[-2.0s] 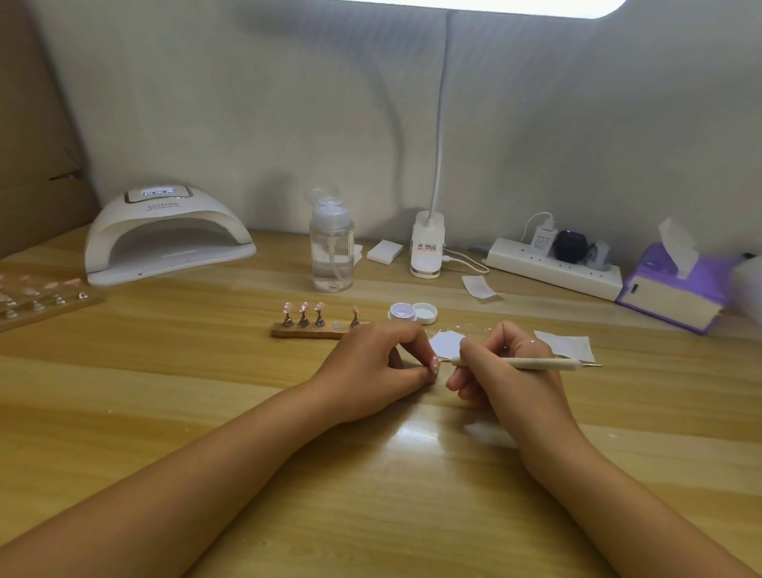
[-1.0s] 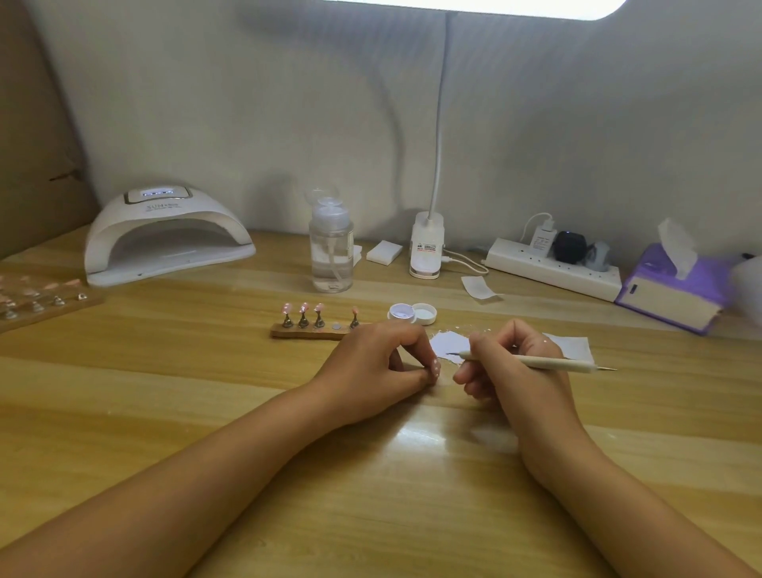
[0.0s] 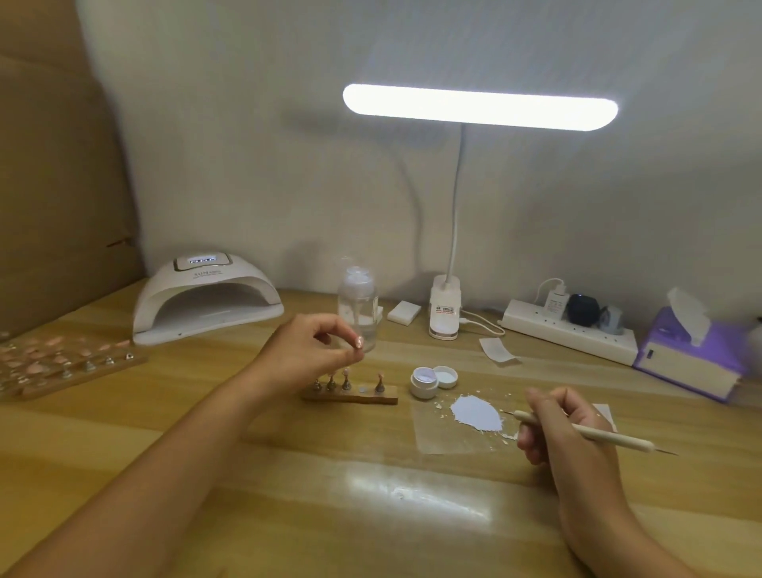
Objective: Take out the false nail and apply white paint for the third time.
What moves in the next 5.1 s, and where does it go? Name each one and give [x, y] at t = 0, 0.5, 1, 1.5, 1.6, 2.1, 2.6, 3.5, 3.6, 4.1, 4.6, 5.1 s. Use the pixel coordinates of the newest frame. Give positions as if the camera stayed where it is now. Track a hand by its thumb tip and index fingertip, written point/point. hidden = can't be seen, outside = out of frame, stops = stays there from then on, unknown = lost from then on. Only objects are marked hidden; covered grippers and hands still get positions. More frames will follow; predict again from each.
white dotting pen: [588, 433] [584, 432] [582, 432] [580, 432] [581, 432] [545, 426] [513, 436] [520, 436] [520, 436] [519, 433] [529, 430] [532, 437]
wooden false nail holder strip: [348, 397] [348, 397] [348, 397] [346, 391] [346, 387] [401, 372] [438, 400] [444, 394] [444, 394] [445, 396] [451, 400] [409, 398]
pink false nail on metal stand: [358, 344] [368, 380] [366, 380] [365, 375] [365, 375] [420, 369] [456, 398] [459, 392] [458, 393] [459, 394] [464, 396] [421, 387]
pink false nail on metal stand: [380, 381] [380, 381] [380, 381] [378, 374] [380, 376] [437, 372] [476, 405] [480, 398] [479, 400] [479, 399] [484, 398] [487, 403]
left hand: [368, 352]/[361, 348] [382, 381]/[371, 376] [354, 387]/[347, 350] [323, 391]/[335, 376] [325, 389]/[339, 373] [374, 379]/[387, 360] [409, 401]/[425, 381] [434, 392]/[438, 383] [433, 393]/[436, 386] [439, 404]/[451, 381] [445, 412]/[454, 385] [400, 404]/[411, 382]
right hand: [530, 388]/[540, 417] [524, 389]/[537, 420] [522, 388]/[534, 427] [524, 387]/[538, 427] [524, 387]/[539, 425] [504, 386]/[493, 398] [464, 428]/[473, 415] [465, 422]/[472, 407] [465, 423]/[471, 406] [466, 423]/[473, 404] [475, 404]/[482, 396] [480, 408]/[490, 413]

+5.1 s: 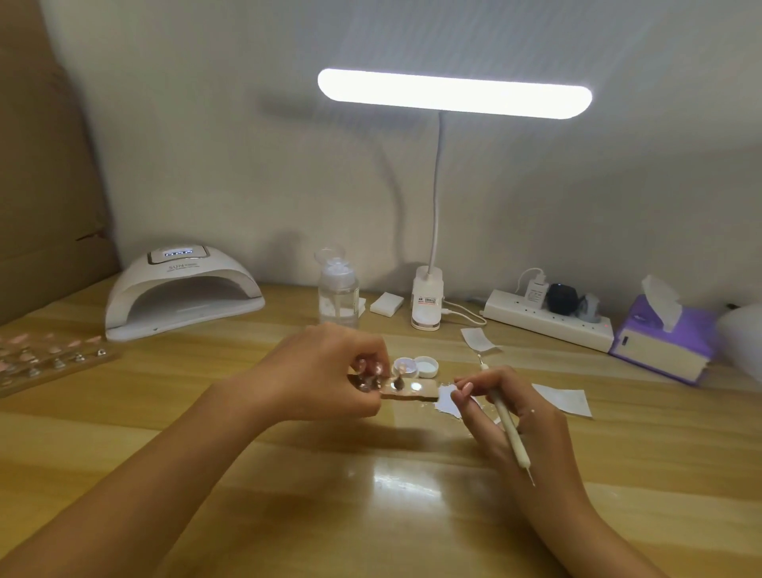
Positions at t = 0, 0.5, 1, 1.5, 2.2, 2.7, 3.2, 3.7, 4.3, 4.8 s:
white dotting pen: [507, 423] [500, 426] [504, 420] [530, 413] [526, 406] [522, 409] [520, 405] [531, 400] [536, 413] [524, 409]
wooden false nail holder strip: [386, 387] [318, 391] [311, 393] stops
pink false nail on metal stand: [399, 377] [328, 377] stops
pink false nail on metal stand: [463, 391] [455, 398] [458, 397] [437, 394] [435, 399] [436, 402] [436, 404] [437, 408] [438, 419] [435, 409]
left hand: [378, 394]/[390, 372] [309, 395]/[321, 381] [447, 420]/[463, 400] [436, 411]/[434, 403] [433, 405]/[445, 408] [433, 410]/[442, 409] [433, 410]/[442, 410] [431, 417]/[443, 418] [437, 426]/[441, 427] [435, 418]/[439, 416]
right hand: [457, 396]/[466, 401] [445, 408]/[455, 411] [446, 410]/[468, 402] [495, 360]/[480, 368] [500, 395]/[513, 411] [495, 397]/[507, 410] [494, 393]/[505, 406] [502, 373]/[505, 389] [474, 398]/[489, 411] [476, 368]/[478, 380]

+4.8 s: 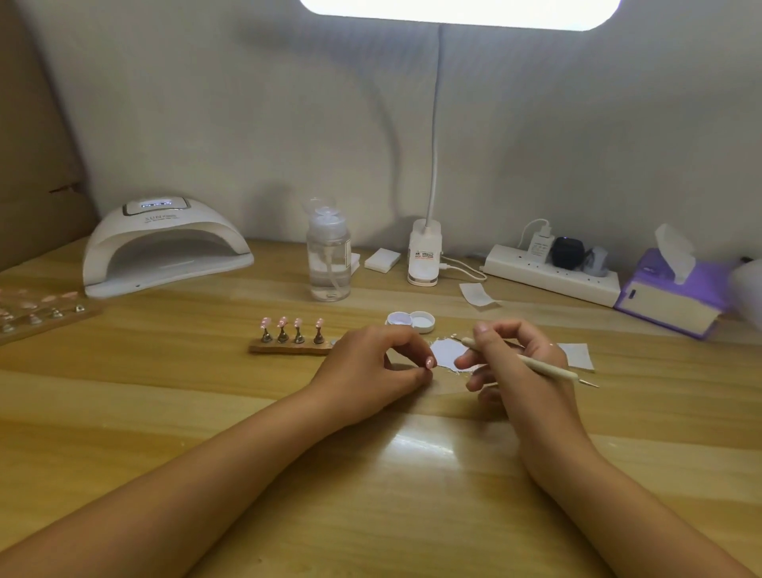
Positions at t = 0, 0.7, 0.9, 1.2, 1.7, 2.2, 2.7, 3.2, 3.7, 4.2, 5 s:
white dotting pen: [524, 360] [510, 370] [510, 370] [509, 370] [511, 367] [515, 365] [522, 341] [515, 362] [541, 348] [520, 367] [506, 371]
right hand: [474, 319]/[476, 331] [458, 358]/[473, 367] [457, 359]/[473, 367] [456, 359]/[474, 367] [460, 353]/[475, 364] [463, 348]/[480, 362] [491, 335]/[502, 348] [484, 356]/[492, 366] [516, 305]/[511, 326] [462, 352]/[482, 367] [453, 365]/[471, 375]

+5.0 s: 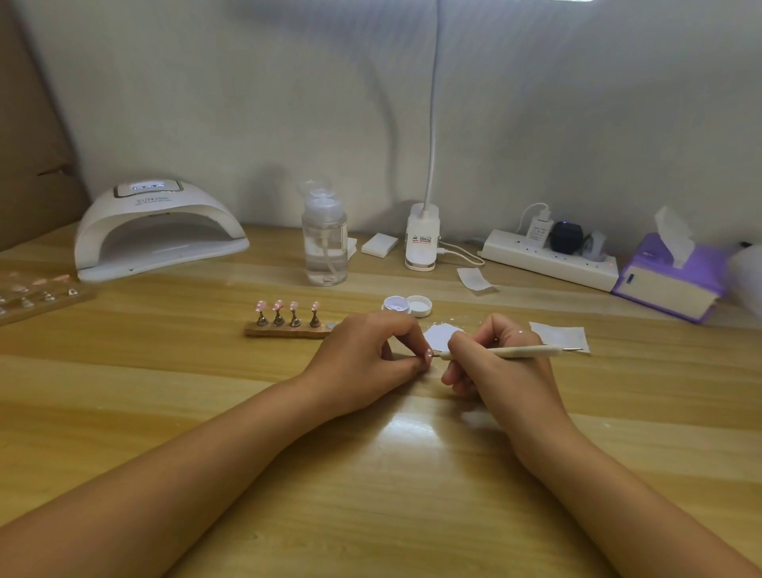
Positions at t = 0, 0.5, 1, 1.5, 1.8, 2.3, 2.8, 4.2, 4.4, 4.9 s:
white dotting pen: [502, 353] [503, 352] [547, 333] [514, 343] [526, 336] [515, 351] [506, 354] [514, 344] [512, 344] [527, 331]
right hand: [449, 347]/[467, 357] [450, 344]/[469, 355] [507, 295]/[510, 312] [476, 334]/[489, 347] [489, 297]/[492, 311] [458, 337]/[471, 348] [452, 346]/[471, 354] [479, 335]/[496, 349] [477, 337]/[491, 348] [486, 294]/[492, 310]

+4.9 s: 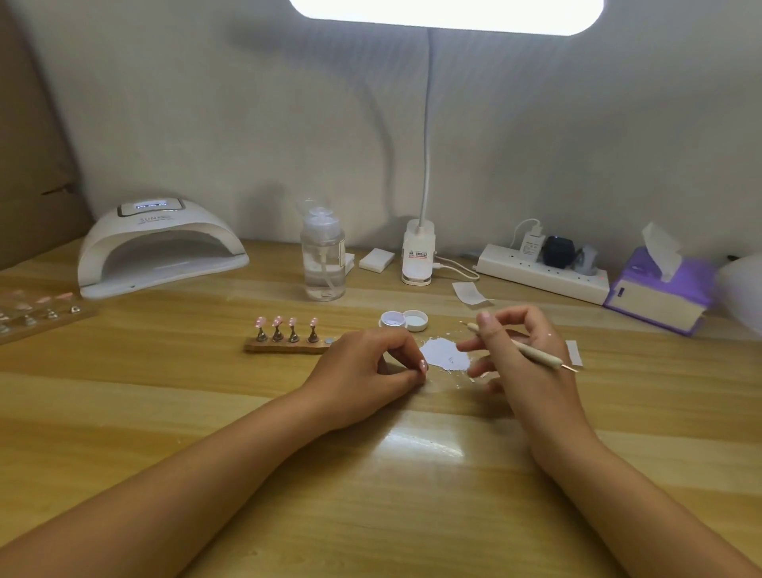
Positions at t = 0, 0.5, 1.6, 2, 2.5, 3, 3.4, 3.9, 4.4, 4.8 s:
white dotting pen: [519, 346] [500, 365] [496, 366] [528, 360] [527, 340] [496, 353] [493, 354] [485, 351] [483, 347] [489, 368]
wooden false nail holder strip: [294, 347] [294, 347] [294, 347] [294, 347] [294, 347] [294, 347] [294, 347] [294, 347] [289, 322] [281, 328]
pink false nail on metal stand: [313, 330] [313, 330] [313, 330] [313, 330] [313, 330] [313, 330] [311, 325] [308, 320] stops
pink false nail on metal stand: [424, 367] [424, 367] [423, 367] [424, 367] [425, 351] [353, 278] [334, 324] [331, 329] [325, 314] [324, 315]
left hand: [423, 376]/[425, 373] [422, 374]/[424, 372] [423, 375]/[425, 372] [422, 376]/[423, 375] [425, 357]/[428, 355] [359, 286]/[352, 283] [343, 328]/[332, 327] [346, 334]/[332, 324] [323, 330]/[321, 289] [281, 354]/[272, 328]
right hand: [479, 310]/[485, 325] [451, 356]/[469, 366] [450, 361]/[466, 368] [476, 332]/[488, 351] [506, 310]/[502, 306] [514, 344]/[487, 331] [512, 350]/[481, 339] [471, 349]/[458, 346] [477, 351]/[488, 326] [477, 351]/[491, 356]

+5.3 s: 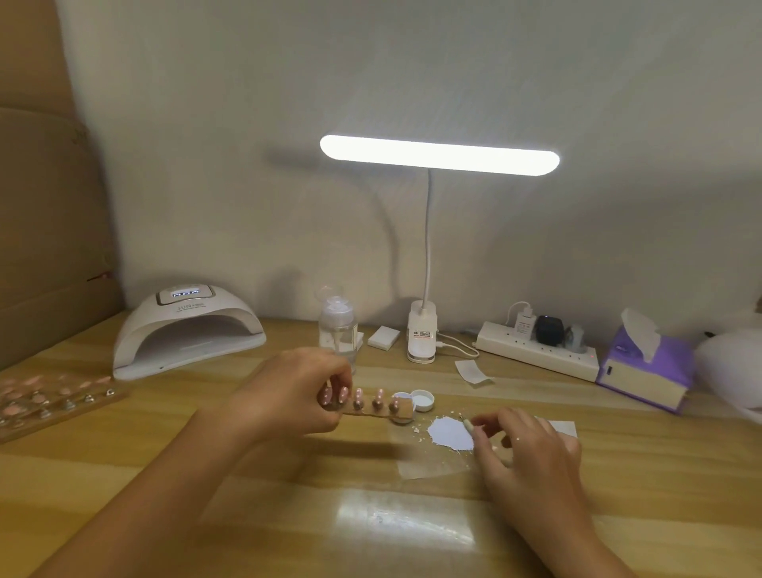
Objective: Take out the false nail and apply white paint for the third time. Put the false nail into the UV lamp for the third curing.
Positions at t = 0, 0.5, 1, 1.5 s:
wooden false nail holder strip: [363, 408] [422, 423] [712, 431] outside
pink false nail on metal stand: [377, 399] [433, 418] [724, 423] outside
pink false nail on metal stand: [394, 403] [452, 422] [745, 434] outside
left hand: [342, 406]/[349, 391] [396, 424]/[404, 403] [526, 491]/[507, 425] [718, 443]/[718, 423]
right hand: [470, 431]/[469, 426] [455, 448]/[453, 426] [751, 476]/[737, 451] outside

